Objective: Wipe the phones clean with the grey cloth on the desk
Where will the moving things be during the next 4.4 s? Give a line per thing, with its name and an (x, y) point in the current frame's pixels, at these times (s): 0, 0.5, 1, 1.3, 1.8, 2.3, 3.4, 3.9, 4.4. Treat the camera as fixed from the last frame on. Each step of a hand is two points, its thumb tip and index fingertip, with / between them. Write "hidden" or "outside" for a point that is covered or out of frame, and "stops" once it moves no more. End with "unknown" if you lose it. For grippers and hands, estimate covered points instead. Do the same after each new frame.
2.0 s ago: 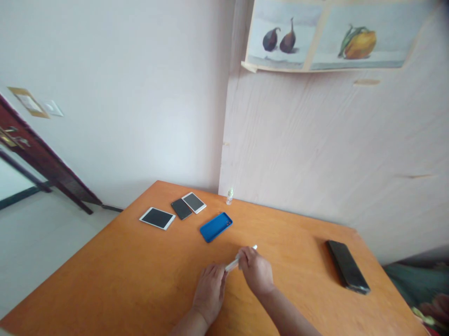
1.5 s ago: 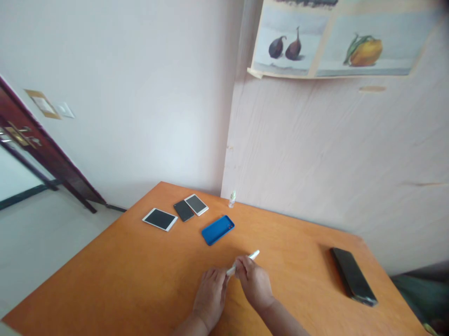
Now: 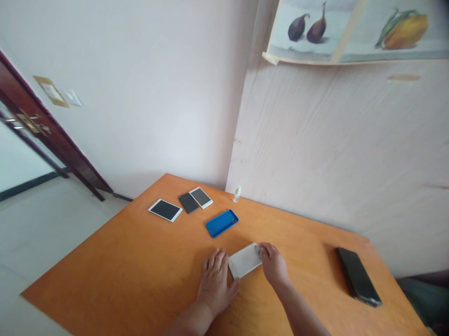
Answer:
small grey cloth: (259, 251) (254, 252) (249, 253) (246, 253) hidden hidden (253, 258) (240, 257) hidden
left hand: (236, 280)/(230, 255) (231, 283)/(232, 258) (230, 281)/(230, 257) (230, 280)/(230, 256) stops
right hand: (264, 250)/(258, 248) (238, 286)/(232, 272) (232, 289)/(227, 269) (236, 272)/(235, 255) (231, 279)/(230, 259) (232, 285)/(229, 264) (247, 270)/(248, 254) (235, 276)/(235, 256) (229, 277)/(227, 256)

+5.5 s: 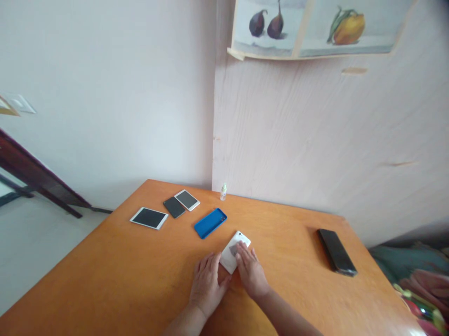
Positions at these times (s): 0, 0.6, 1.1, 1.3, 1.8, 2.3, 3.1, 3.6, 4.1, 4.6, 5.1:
small grey cloth: (236, 249) (242, 250) (240, 272) (240, 266) (237, 269) (237, 281) (237, 278) (235, 280) (248, 246) (233, 260) (237, 252)
left hand: (224, 275)/(220, 255) (226, 275)/(223, 258) (239, 270)/(236, 263) (232, 257)/(232, 263) (235, 268)/(235, 277) (233, 266)/(230, 276) (233, 270)/(232, 274) (239, 279)/(238, 284) (231, 276)/(220, 251) (225, 275)/(222, 253) (226, 276)/(221, 252)
right hand: (238, 258)/(234, 247) (244, 253)/(244, 258) (248, 269)/(247, 280) (254, 266)/(252, 275) (236, 277)/(232, 264) (238, 278)/(234, 262) (242, 273)/(239, 282) (238, 282)/(235, 286) (250, 247)/(249, 249) (238, 265)/(232, 260) (239, 255)/(234, 253)

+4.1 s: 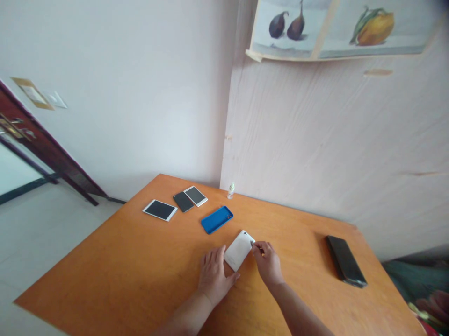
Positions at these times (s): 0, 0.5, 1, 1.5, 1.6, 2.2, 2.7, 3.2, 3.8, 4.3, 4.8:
small grey cloth: (253, 245) (237, 256) (241, 249) (244, 237) (245, 237) (227, 255) (234, 253) (237, 251) (243, 236) (248, 239) (248, 242)
right hand: (254, 245)/(253, 248) (242, 262)/(236, 257) (243, 252)/(238, 250) (244, 242)/(239, 239) (244, 239)/(239, 237) (230, 253)/(225, 252) (236, 264)/(228, 252) (233, 274)/(227, 256) (239, 242)/(239, 230) (242, 249)/(242, 235) (243, 262)/(243, 243)

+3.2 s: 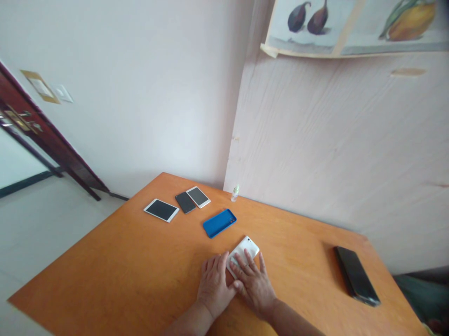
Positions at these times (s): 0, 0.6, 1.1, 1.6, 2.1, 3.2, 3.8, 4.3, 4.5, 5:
small grey cloth: (240, 258) (247, 242) (251, 245) (251, 248) (242, 261) (243, 245) (245, 244) (248, 244) (232, 264) (236, 268)
right hand: (235, 282)/(230, 263) (242, 248)/(242, 235) (245, 256)/(246, 240) (246, 270)/(246, 250) (236, 284)/(236, 260) (235, 260)/(233, 245) (239, 249)/(239, 237) (241, 255)/(241, 241) (231, 282)/(228, 261) (235, 284)/(233, 263)

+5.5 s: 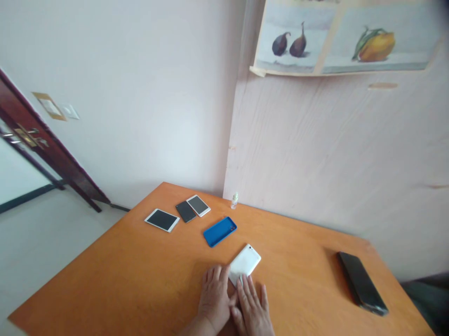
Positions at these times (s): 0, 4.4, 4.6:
white smartphone: (244, 266) (234, 273) (234, 273)
small grey cloth: (241, 281) hidden (246, 266)
left hand: (234, 289)/(231, 270) (220, 297)/(221, 275) (221, 296)/(222, 275)

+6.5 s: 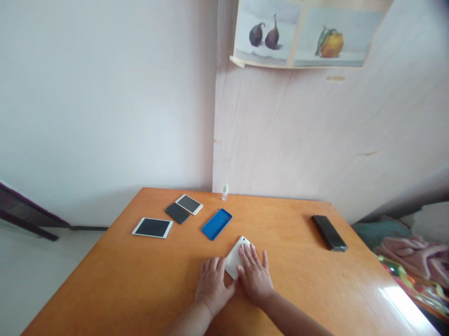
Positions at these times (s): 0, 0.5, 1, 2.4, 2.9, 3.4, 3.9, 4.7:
small grey cloth: (244, 251) (240, 259) (232, 266) (243, 256) (249, 248) (251, 240) (248, 234) (239, 248)
left hand: (232, 281)/(228, 263) (232, 282)/(228, 264) (231, 284)/(229, 265) (233, 281)/(228, 261) (227, 275)/(227, 261) (227, 269)/(228, 264) stops
right hand: (239, 268)/(239, 251) (238, 279)/(235, 259) (233, 281)/(228, 263) (241, 271)/(239, 254) (252, 253)/(248, 245) (252, 238)/(247, 239) (250, 234)/(246, 234) (243, 251)/(237, 248)

